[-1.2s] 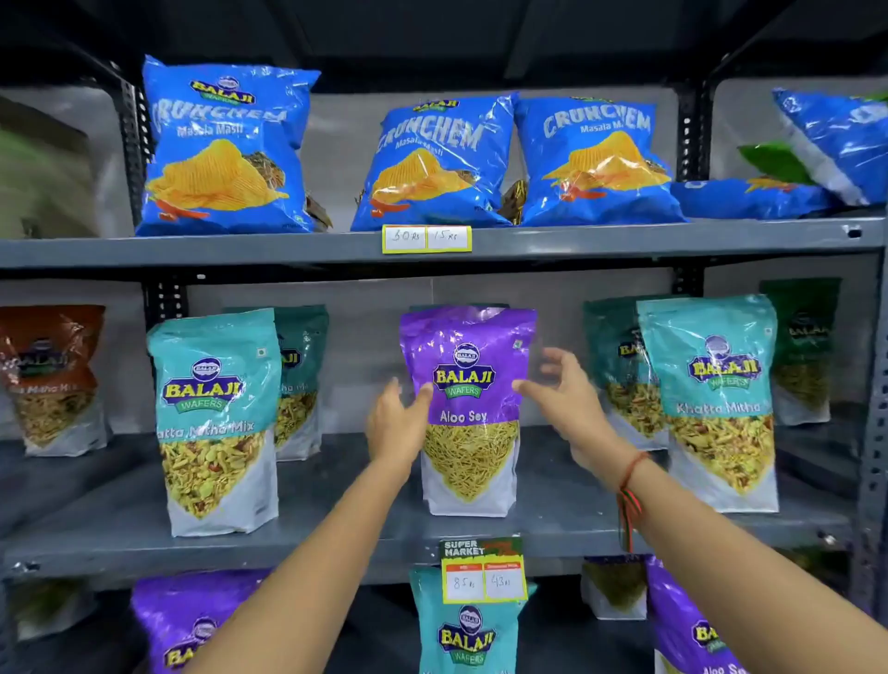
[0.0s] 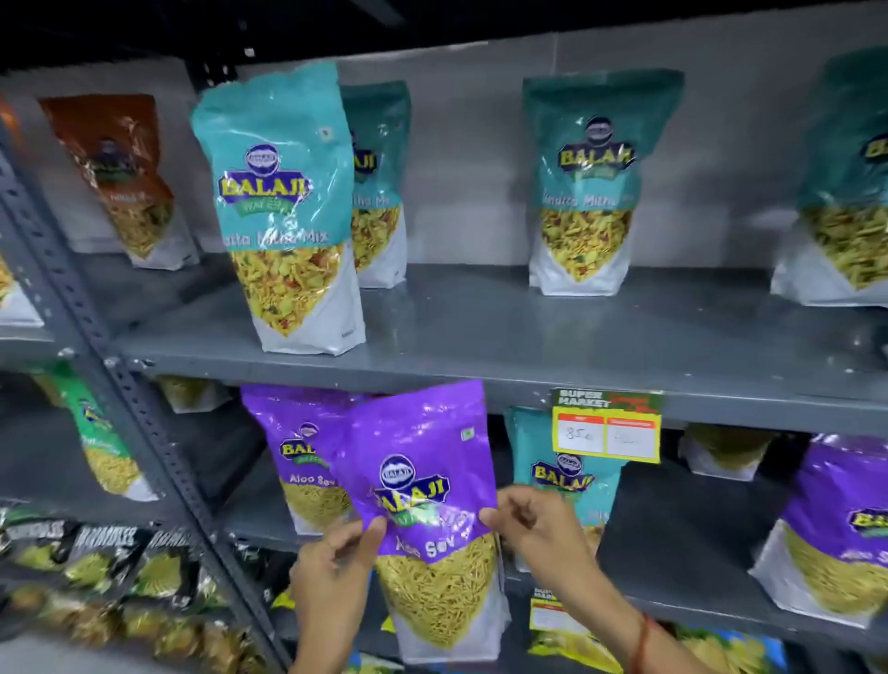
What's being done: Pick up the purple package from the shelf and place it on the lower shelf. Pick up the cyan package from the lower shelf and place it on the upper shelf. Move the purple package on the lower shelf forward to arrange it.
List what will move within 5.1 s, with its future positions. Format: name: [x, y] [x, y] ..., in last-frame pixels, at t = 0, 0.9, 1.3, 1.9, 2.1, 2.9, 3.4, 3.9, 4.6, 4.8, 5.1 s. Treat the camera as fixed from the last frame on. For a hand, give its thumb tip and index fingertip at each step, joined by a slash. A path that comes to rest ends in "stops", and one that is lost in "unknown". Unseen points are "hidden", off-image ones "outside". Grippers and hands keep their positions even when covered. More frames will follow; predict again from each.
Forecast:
purple Balaji Aloo Sev package: [430, 528] [427, 475] stops
cyan Balaji Khatta Mitha package: [566, 493] [566, 493] [560, 500] [576, 571] [595, 349] [572, 234] [584, 236] [618, 232] [632, 219] stops
left hand: [386, 526]/[381, 527] [475, 485]/[459, 467] [517, 494]/[512, 504] [502, 554]/[503, 555] [501, 340]/[505, 348] [528, 247]/[500, 215] [550, 349]/[524, 308] [586, 345]/[553, 300] [384, 483]/[369, 470] [402, 536]/[377, 501] [421, 524]/[402, 503]
right hand: [478, 514]/[503, 534] [539, 492]/[538, 486] [602, 495]/[603, 521] [646, 551]/[646, 572] [686, 331]/[680, 375] [625, 236]/[643, 218] [589, 362]/[609, 301] [623, 365]/[642, 301] [543, 499]/[561, 486] [447, 549]/[468, 498] [442, 537]/[460, 500]

